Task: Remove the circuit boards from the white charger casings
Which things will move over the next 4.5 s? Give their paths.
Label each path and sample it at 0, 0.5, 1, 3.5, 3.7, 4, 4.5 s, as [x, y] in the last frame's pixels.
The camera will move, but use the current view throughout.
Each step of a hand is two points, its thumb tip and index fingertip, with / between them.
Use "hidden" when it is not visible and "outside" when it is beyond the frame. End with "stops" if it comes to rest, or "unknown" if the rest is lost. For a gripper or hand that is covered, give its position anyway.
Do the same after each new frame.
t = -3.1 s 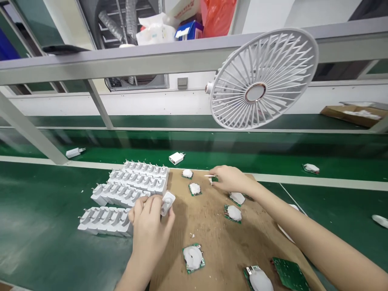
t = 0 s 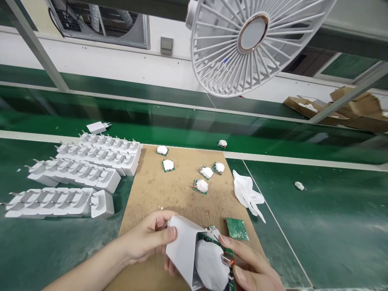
green circuit board with white paste: [214, 264] [214, 262] [213, 261] hidden [214, 274] [213, 273] [190, 257]
left hand: [177, 228]/[191, 231] [177, 227]/[191, 232] [177, 225]/[192, 226] [176, 235]/[189, 238] [176, 235]/[189, 239] [176, 234]/[191, 238] [172, 223]/[183, 235]
right hand: [223, 268]/[229, 267] [221, 278]/[224, 263] [222, 275]/[224, 261] unknown

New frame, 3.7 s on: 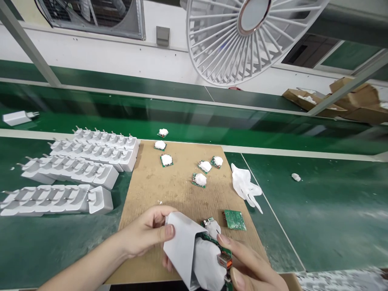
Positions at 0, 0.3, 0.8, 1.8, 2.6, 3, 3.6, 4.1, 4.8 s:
white charger casing: [182, 247] [184, 245] [164, 251] hidden hidden [166, 221] [167, 223] [166, 222] [161, 223]
green circuit board with white paste: [212, 264] [210, 264] [189, 249] [161, 206] [176, 225] [175, 225] [179, 232] [178, 227] [178, 226]
green circuit board with white paste: [163, 133] [163, 133] [163, 133] [189, 152] stops
thin metal prying tool: hidden hidden [208, 233] [189, 147] [201, 240] [264, 259] [238, 264] stops
left hand: [174, 229]/[187, 232] [174, 227]/[189, 230] [171, 217]/[182, 228] [153, 186]/[160, 198] [179, 231]/[182, 203] [179, 228]/[179, 206] [181, 234]/[180, 212] [181, 227]/[179, 211] [179, 228]/[176, 209]
right hand: [225, 277]/[227, 270] [223, 277]/[228, 267] [208, 276]/[199, 227] [185, 149]/[188, 145] [189, 225]/[177, 205] [280, 253]/[228, 238] [201, 237]/[188, 234] [202, 235]/[189, 238] [202, 235]/[186, 235]

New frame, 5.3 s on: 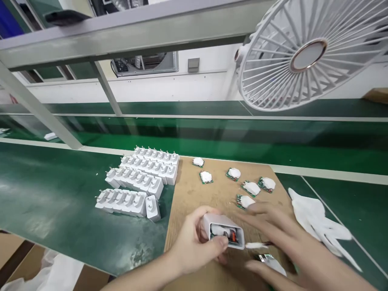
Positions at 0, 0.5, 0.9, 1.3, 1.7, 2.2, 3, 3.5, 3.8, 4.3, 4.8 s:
white charger casing: [223, 231] [237, 145] [232, 146] stops
white charger casing: [153, 208] [153, 208] [155, 205] [201, 194] [211, 201] [220, 218] [226, 228] stops
green circuit board with white paste: [225, 234] [232, 147] hidden hidden hidden hidden hidden hidden hidden hidden hidden
green circuit board with white paste: [234, 174] [234, 174] [235, 171] [231, 172] [227, 170] [284, 228] [270, 235] [265, 237] [263, 237] [263, 235] [263, 233]
thin metal prying tool: hidden hidden hidden [223, 176] [244, 193] [362, 288] outside outside outside outside outside
left hand: [230, 231]/[220, 214] [153, 216]/[144, 206] [159, 209]/[151, 209] [199, 193]/[190, 191] [203, 193]/[201, 181] [210, 203]/[211, 193] [215, 213]/[218, 203] stops

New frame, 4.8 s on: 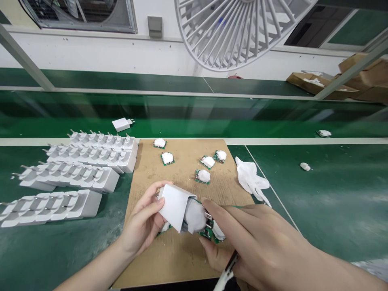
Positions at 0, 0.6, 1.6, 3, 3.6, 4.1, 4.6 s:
white charger casing: [176, 206] [176, 206] [172, 205] [166, 221] [170, 224] [166, 223] [132, 219]
green circuit board with white paste: [197, 217] [197, 217] hidden [180, 223] [180, 228] [180, 226] [173, 207]
thin metal prying tool: [228, 269] [227, 270] hidden hidden [225, 272] [235, 266] [215, 194]
left hand: [166, 195]/[170, 183] [167, 195]/[171, 184] [166, 193]/[172, 183] [184, 229]/[179, 205] [189, 237]/[183, 212] [185, 230]/[180, 208] [172, 215]/[170, 193]

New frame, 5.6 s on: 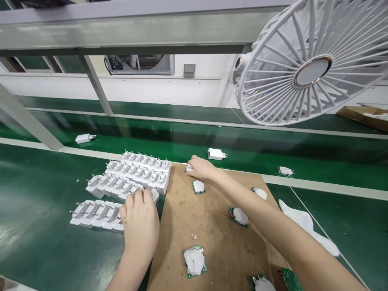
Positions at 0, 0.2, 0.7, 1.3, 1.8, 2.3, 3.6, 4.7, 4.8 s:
white charger casing: [152, 196] [155, 199] [177, 203] [216, 238] [219, 273] [218, 287] [217, 283] [216, 290] outside
green circuit board with white paste: [189, 168] [192, 167] [196, 170] [271, 272] outside outside outside outside outside
thin metal prying tool: [208, 157] [206, 160] [201, 167] outside outside hidden hidden hidden outside
left hand: [148, 200]/[150, 195] [151, 202]/[152, 199] [170, 196]/[168, 190] [208, 243]/[206, 208] [202, 233]/[211, 254] [206, 246]/[212, 260] [207, 243]/[213, 259] [206, 241]/[214, 263] [207, 238]/[216, 265]
right hand: [187, 171]/[188, 166] [193, 171]/[192, 166] [195, 170]/[200, 169] [282, 288]/[271, 245] outside/[286, 260] outside/[265, 284] outside/[263, 278] outside/[237, 281] outside/[223, 266]

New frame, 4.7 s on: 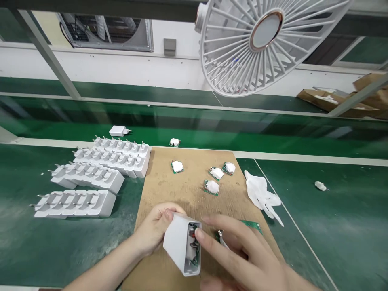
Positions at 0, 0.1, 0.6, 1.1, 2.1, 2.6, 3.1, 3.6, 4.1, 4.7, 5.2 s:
white charger casing: [182, 244] [184, 250] [159, 186] [156, 182] [164, 190] [179, 206] [181, 212] stops
green circuit board with white paste: [193, 247] [194, 256] [159, 189] [157, 183] [164, 191] [179, 209] [183, 218] stops
green circuit board with white paste: [175, 142] [175, 142] [175, 142] [157, 140] [180, 143] [187, 157] stops
thin metal prying tool: hidden [240, 277] [179, 194] [181, 165] [183, 138] [195, 162] [231, 233] [235, 235] [224, 251] [236, 239] [238, 245]
left hand: [174, 208]/[185, 225] [176, 206]/[186, 227] [160, 184]/[160, 172] [156, 180]/[160, 173] [167, 189]/[167, 180] [185, 211]/[179, 196] [189, 221]/[183, 204] [189, 222]/[183, 207] [190, 224]/[185, 205] [191, 226]/[185, 206] [190, 227]/[185, 207]
right hand: [209, 284]/[195, 233] [202, 268]/[185, 225] [166, 192]/[157, 184] [157, 141]/[159, 138] [178, 147]/[180, 143] unknown

